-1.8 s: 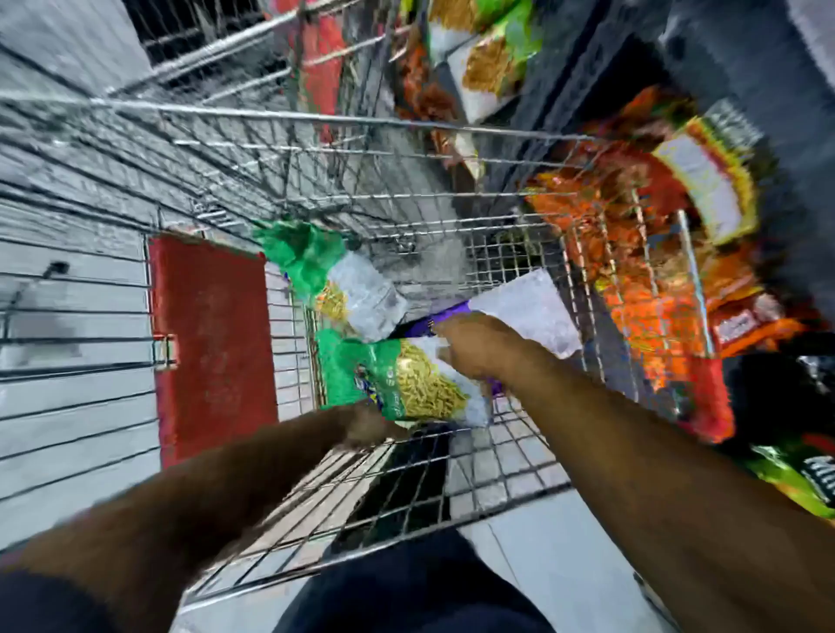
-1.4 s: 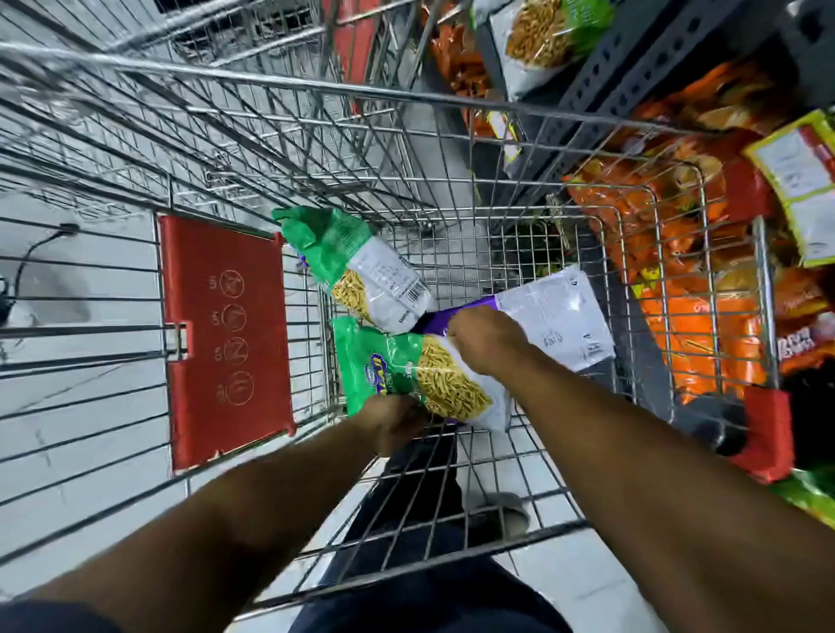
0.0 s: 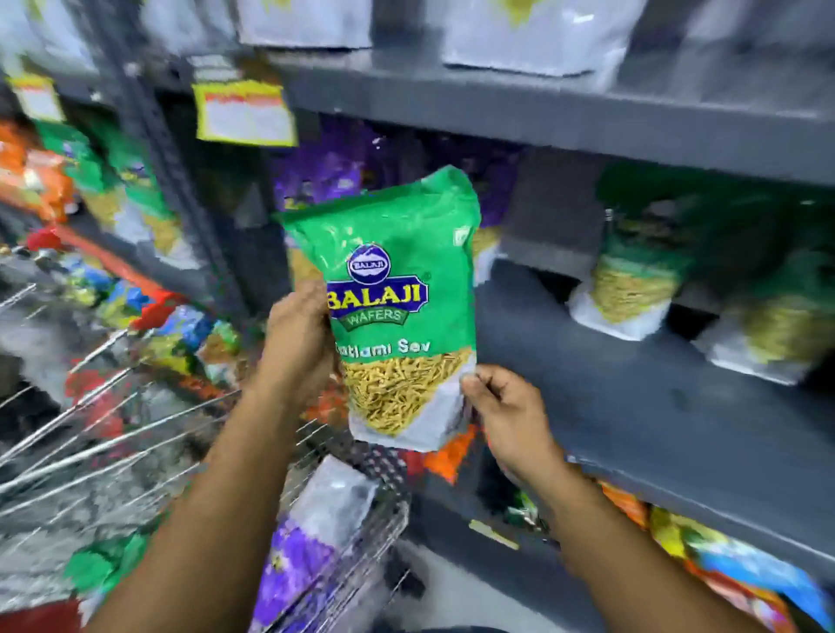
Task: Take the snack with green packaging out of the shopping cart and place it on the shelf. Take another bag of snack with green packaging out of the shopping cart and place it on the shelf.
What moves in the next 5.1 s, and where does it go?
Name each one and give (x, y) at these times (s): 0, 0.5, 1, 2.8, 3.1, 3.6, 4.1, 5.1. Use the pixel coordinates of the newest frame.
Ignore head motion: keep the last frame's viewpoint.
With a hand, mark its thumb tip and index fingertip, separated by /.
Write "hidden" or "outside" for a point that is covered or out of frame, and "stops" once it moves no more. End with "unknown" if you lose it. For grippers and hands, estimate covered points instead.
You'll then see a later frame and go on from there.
green Balaji Ratlami Sev bag: (394, 311) outside outside hidden hidden hidden hidden outside
green Balaji Ratlami Sev bag: hidden hidden hidden (142, 559) (144, 565) (147, 527) (281, 365) (686, 356)
left hand: (341, 297)/(359, 296) (750, 342)/(785, 339) (818, 344)/outside (178, 606)/(186, 610) (173, 609)/(187, 593) (156, 585)/(167, 563) (257, 404)/(273, 395) (569, 368)/(572, 346)
right hand: (462, 378)/(456, 394) outside outside (203, 557)/(209, 552) (196, 572)/(200, 547) (226, 529)/(218, 503) (353, 437)/(337, 418) (689, 429)/(695, 406)

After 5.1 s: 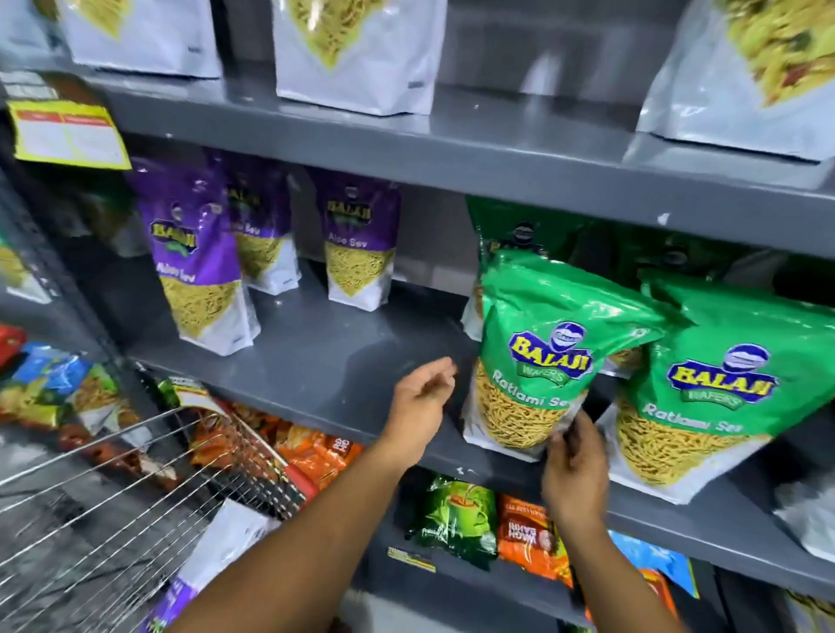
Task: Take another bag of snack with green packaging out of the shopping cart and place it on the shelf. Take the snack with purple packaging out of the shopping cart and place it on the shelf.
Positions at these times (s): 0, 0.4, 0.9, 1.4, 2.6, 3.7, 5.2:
green Balaji Ratlami Sev bag: (545, 363) (490, 375) stops
purple Balaji Aloo Sev bag: (206, 568) (206, 568) (196, 599) (209, 596) (248, 346) (333, 308) (314, 284)
left hand: (451, 382)/(453, 361) (161, 455)/(166, 446) outside (149, 615)/(147, 629) (172, 281)/(179, 294) (313, 385)/(297, 329) (319, 377)/(297, 327)
right hand: (555, 429)/(560, 408) (358, 493)/(363, 473) (192, 604)/(193, 586) (213, 606)/(218, 595) (251, 335)/(247, 358) (339, 270)/(368, 242) (319, 207)/(356, 191)

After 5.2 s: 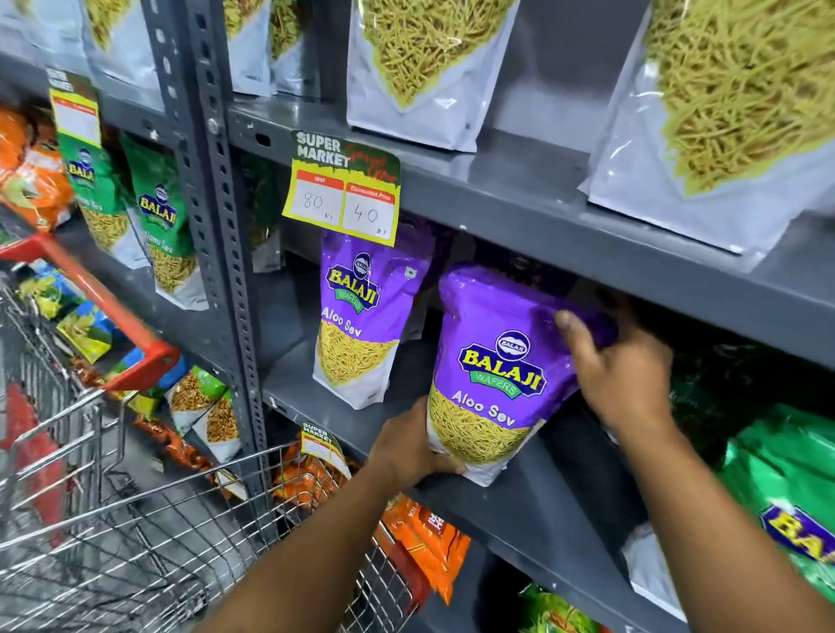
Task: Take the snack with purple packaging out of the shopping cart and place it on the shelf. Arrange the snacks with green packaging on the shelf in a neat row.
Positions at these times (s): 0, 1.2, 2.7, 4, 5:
green Balaji Ratlami Sev bag: (776, 516) (809, 572) (728, 506) (728, 506) (741, 517)
left hand: (474, 470)/(445, 400) (703, 622)/(642, 474) outside outside (629, 556)/(675, 545)
right hand: (564, 311)/(589, 293) (787, 430)/(796, 391) outside outside (710, 612)/(733, 568)

